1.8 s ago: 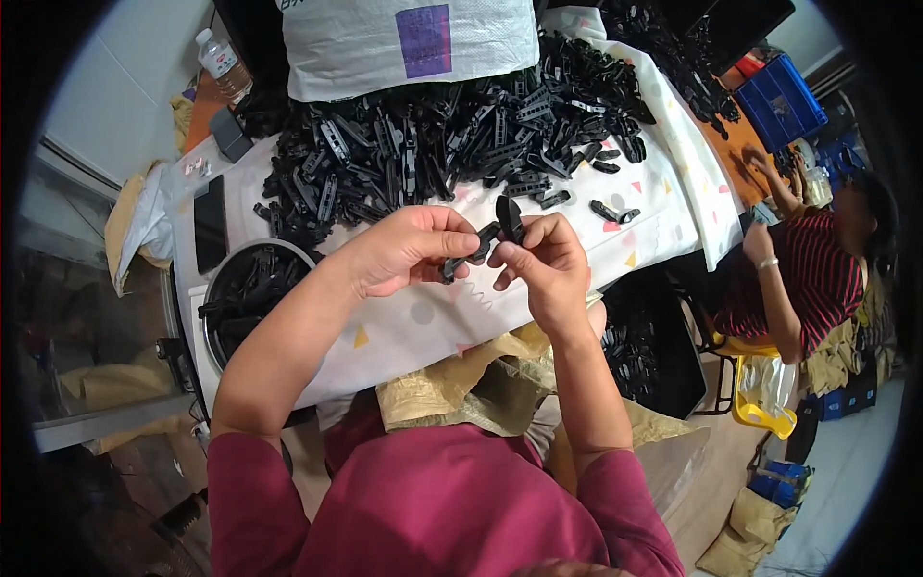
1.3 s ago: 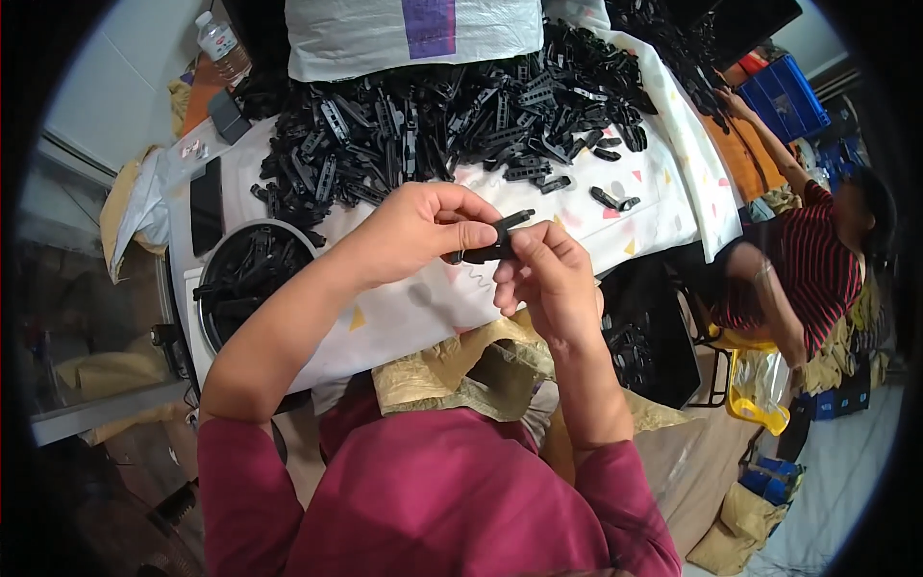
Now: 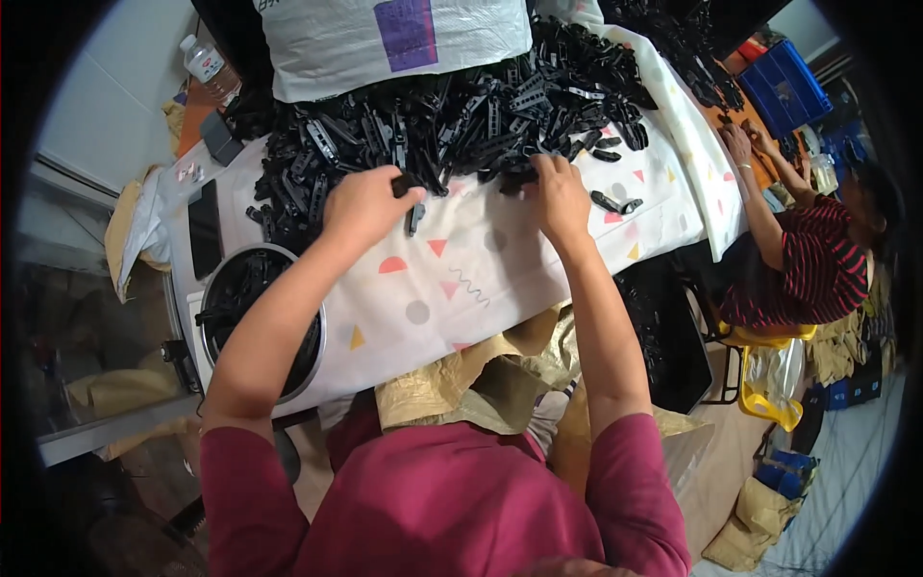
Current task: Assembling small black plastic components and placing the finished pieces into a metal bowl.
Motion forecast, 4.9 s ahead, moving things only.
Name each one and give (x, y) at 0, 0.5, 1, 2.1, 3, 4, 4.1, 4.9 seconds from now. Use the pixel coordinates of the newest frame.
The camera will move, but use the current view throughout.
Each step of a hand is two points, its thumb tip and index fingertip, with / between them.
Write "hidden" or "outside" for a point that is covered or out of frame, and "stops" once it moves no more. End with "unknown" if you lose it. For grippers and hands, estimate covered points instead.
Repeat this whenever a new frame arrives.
long black plastic clip arm: (415, 218) (433, 222) (457, 228) (435, 275) hidden hidden hidden hidden
short black plastic clip lever: (521, 176) (528, 204) (509, 251) (442, 300) hidden hidden hidden hidden
long black plastic clip arm: hidden hidden hidden hidden hidden (485, 236) (493, 243) (505, 262)
short black plastic clip lever: hidden hidden hidden hidden (504, 215) (524, 257) (521, 262) (502, 288)
left hand: (417, 202)/(396, 194) (423, 214)/(413, 200) (457, 247)/(450, 242) (411, 309)/(431, 259) (461, 256)/(460, 244) (491, 231)/(488, 220) (499, 234)/(496, 223) (462, 259)/(487, 234)
right hand: (539, 189)/(538, 166) (534, 220)/(537, 195) (532, 269)/(528, 245) (439, 328)/(469, 290) (523, 226)/(521, 208) (536, 271)/(540, 256) (533, 274)/(537, 257) (504, 305)/(512, 283)

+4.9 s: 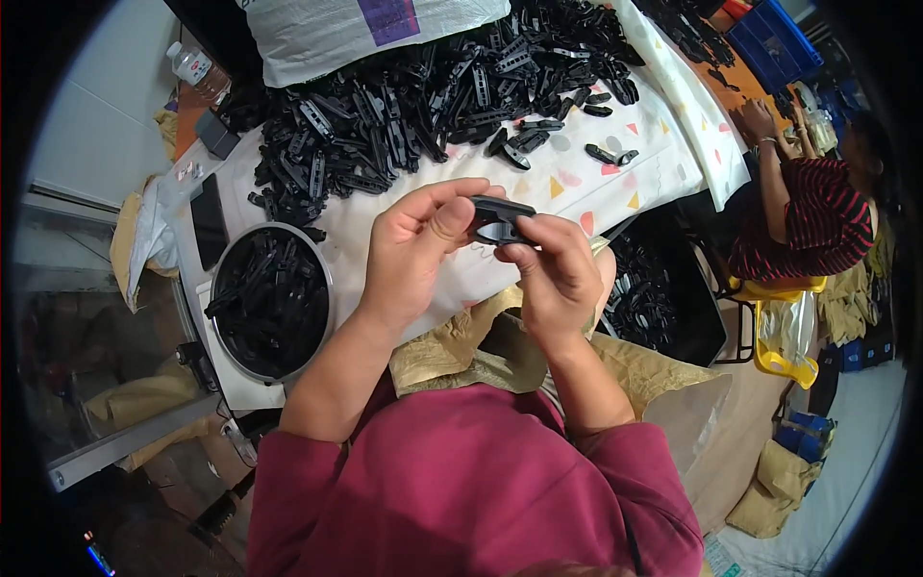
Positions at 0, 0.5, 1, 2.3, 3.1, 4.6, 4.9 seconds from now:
long black plastic clip arm: (500, 206) (479, 222) hidden hidden hidden hidden hidden
short black plastic clip lever: (500, 232) (481, 242) hidden hidden hidden hidden hidden
long black plastic clip arm: hidden hidden (441, 138) (490, 197) hidden hidden hidden
short black plastic clip lever: hidden hidden (507, 158) (491, 221) hidden hidden hidden
long black plastic clip arm: hidden hidden hidden hidden (453, 199) (489, 216) (434, 223)
short black plastic clip lever: hidden hidden hidden (491, 146) (492, 146) (492, 240) (446, 244)
left hand: (456, 202)/(480, 182) (473, 255)/(461, 202) (453, 137)/(445, 128) (466, 209)/(476, 205) (409, 173)/(413, 153) (487, 269)/(471, 209) (429, 254)/(426, 210)
right hand: (505, 251)/(510, 227) (495, 244)/(518, 209) (506, 172)/(514, 157) (504, 226)/(510, 209) (493, 158)/(496, 138) (494, 249)/(514, 219) (445, 274)/(469, 226)

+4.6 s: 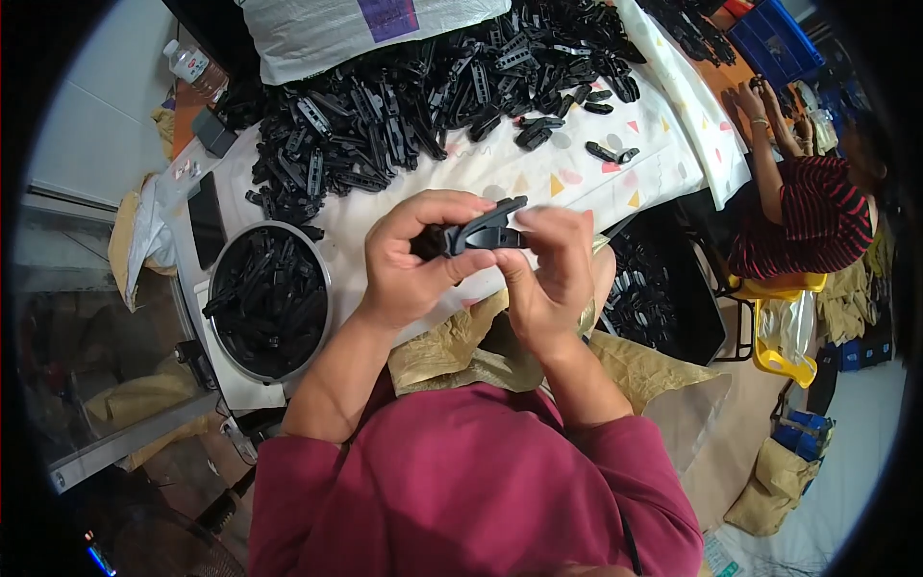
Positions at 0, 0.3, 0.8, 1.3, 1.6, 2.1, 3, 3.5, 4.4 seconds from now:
round metal bowl: (268, 300) (268, 300) (268, 300) (268, 300) (268, 300) (268, 300) (279, 296) (287, 302) (590, 350)
long black plastic clip arm: (489, 216) (433, 222) hidden hidden hidden hidden hidden hidden hidden
short black plastic clip lever: (492, 239) (445, 244) hidden hidden hidden hidden hidden hidden hidden
long black plastic clip arm: hidden hidden hidden hidden (376, 135) (438, 223) hidden hidden hidden
short black plastic clip lever: hidden hidden (524, 146) (486, 173) (480, 186) (443, 247) hidden hidden hidden
left hand: (486, 269)/(471, 209) (428, 254)/(425, 209) (290, 294)/(253, 253) (356, 183)/(341, 168) (381, 143)/(366, 128) (427, 262)/(406, 228) (214, 339)/(203, 319) (212, 376)/(204, 331) (486, 289)/(505, 278)
right hand: (493, 249)/(514, 219) (444, 273)/(469, 225) (543, 152)/(534, 135) (483, 177)/(487, 163) (495, 180)/(498, 169) (465, 261)/(483, 232) (316, 214)/(323, 205) (342, 233)/(334, 236) (647, 367)/(638, 362)

